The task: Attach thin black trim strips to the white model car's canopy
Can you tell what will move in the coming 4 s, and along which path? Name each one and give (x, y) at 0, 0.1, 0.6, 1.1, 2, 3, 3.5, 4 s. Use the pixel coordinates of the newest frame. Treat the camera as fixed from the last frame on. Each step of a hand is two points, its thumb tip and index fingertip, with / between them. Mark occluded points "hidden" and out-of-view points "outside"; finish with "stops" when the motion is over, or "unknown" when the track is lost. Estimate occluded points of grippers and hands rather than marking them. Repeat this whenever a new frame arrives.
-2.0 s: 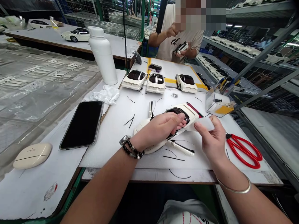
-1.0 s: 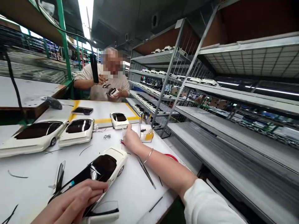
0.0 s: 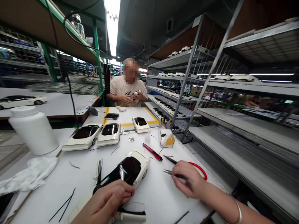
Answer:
white model car with black canopy: (122, 176) (122, 176) (122, 176) (122, 176) (124, 180) (125, 179) (122, 184) (122, 184)
black metal tweezers: (178, 176) (180, 174) (163, 177) (160, 181) (163, 185) (161, 188) (133, 171) (147, 171)
left hand: (126, 185)/(137, 194) (126, 186)/(136, 196) (129, 196)/(136, 202) (126, 196)/(134, 202) (141, 218)/(130, 198) (139, 217)/(129, 195) outside outside
right hand: (173, 177)/(173, 179) (171, 173)/(175, 174) (151, 177)/(158, 179) (148, 180)/(155, 180) (145, 184)/(155, 185) (143, 186)/(151, 187) (128, 188)/(127, 185) (131, 186)/(137, 184)

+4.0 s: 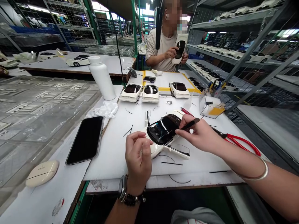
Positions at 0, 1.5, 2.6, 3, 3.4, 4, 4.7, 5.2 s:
black metal tweezers: (187, 127) (186, 128) (198, 124) (256, 129) (229, 103) (275, 110) (202, 132) (217, 132)
thin applicator stick: hidden hidden hidden hidden hidden (256, 100) (183, 130) (189, 130)
left hand: (145, 141)/(153, 145) (146, 141)/(154, 145) (146, 141)/(154, 145) (148, 141)/(154, 145) (149, 140)/(154, 145) (147, 142)/(155, 146) (149, 144)/(156, 147) (166, 148)/(157, 138)
right hand: (176, 131)/(182, 131) (176, 131)/(180, 132) (186, 128)/(191, 130) (242, 121)/(238, 115) (227, 96)/(227, 97) (249, 102)/(262, 94) (186, 131)/(189, 125) (197, 131)/(203, 124)

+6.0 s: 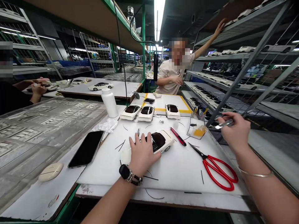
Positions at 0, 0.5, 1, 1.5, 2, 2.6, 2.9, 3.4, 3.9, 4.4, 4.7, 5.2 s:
white model car with black canopy: (153, 143) (156, 142) (158, 142) (151, 153) (137, 157) (152, 146) (151, 146) (154, 149) stops
black metal tweezers: (225, 124) (192, 140) (191, 148) (176, 169) (196, 184) (167, 154) (160, 152) (154, 131) (158, 138) (156, 142) (151, 139) (151, 137)
left hand: (158, 151)/(149, 133) (164, 151)/(154, 137) (167, 153)/(161, 136) (143, 163)/(141, 138) (139, 172)/(128, 144) (137, 149)/(136, 134) (137, 149)/(136, 135) (137, 150)/(136, 135) (137, 150)/(136, 135) (137, 150)/(136, 135) (137, 150)/(136, 135) (134, 147)/(133, 139)
right hand: (219, 118)/(222, 114) (184, 141)/(184, 134) (181, 149)/(183, 140) (165, 175)/(166, 160) (187, 179)/(174, 174) (159, 156)/(162, 156) (155, 154)/(157, 154) (145, 138)/(153, 137) (150, 143)/(156, 143) (148, 146)/(154, 146) (145, 144)/(150, 143) (143, 143)/(150, 141)

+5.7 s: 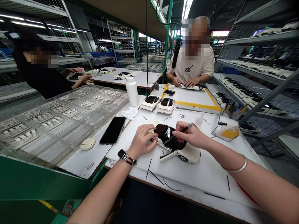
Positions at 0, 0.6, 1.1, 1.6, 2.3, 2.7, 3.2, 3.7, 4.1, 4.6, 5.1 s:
black metal tweezers: (182, 131) (186, 131) (194, 114) (190, 115) (190, 115) (190, 115) (189, 114) (193, 110) (190, 135) (188, 143) (188, 144)
thin black trim strip: hidden hidden (168, 141) (164, 140) (165, 142) (165, 142) (164, 142) (163, 139) (161, 138) stops
left hand: (156, 138)/(158, 137) (163, 140)/(165, 140) (167, 138)/(168, 140) (161, 136)/(164, 137) (161, 138)/(164, 139) (161, 138)/(164, 139) (161, 137)/(164, 139) (160, 136)/(164, 137) (161, 135)/(162, 137) stops
right hand: (172, 132)/(178, 135) (180, 129)/(188, 133) (185, 112)/(189, 115) (183, 112)/(185, 113) (184, 112)/(185, 114) (184, 112)/(185, 113) (184, 111)/(185, 113) (184, 108)/(191, 111) (188, 134)/(192, 138) (184, 142)/(188, 143) (184, 142)/(187, 143)

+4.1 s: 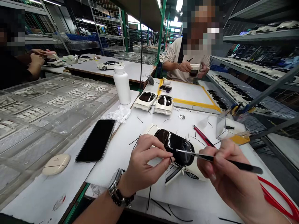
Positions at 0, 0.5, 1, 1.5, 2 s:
black metal tweezers: (220, 161) (220, 177) (218, 176) (219, 175) (219, 166)
thin black trim strip: (171, 160) (171, 159) (170, 159) (170, 158) (169, 147)
left hand: (170, 155)/(174, 159) (170, 157)/(172, 159) (170, 157)/(172, 160) (171, 157)/(171, 160) (170, 157)/(172, 145)
right hand: (217, 159)/(223, 164) (212, 173)/(220, 177) (209, 170)/(216, 175) (210, 175)/(219, 175) (213, 166)/(221, 166)

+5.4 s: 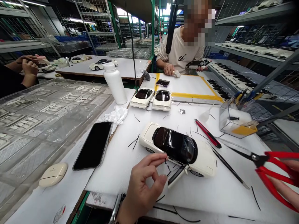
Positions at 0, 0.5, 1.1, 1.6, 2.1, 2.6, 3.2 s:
small translucent glue bottle: (205, 117) (205, 117) (213, 112) (212, 155) (197, 158) (196, 158) (194, 159)
left hand: (165, 174)/(162, 190) (165, 173)/(158, 190) (167, 175)/(160, 194) (161, 169)/(159, 193) (161, 170)/(159, 194) stops

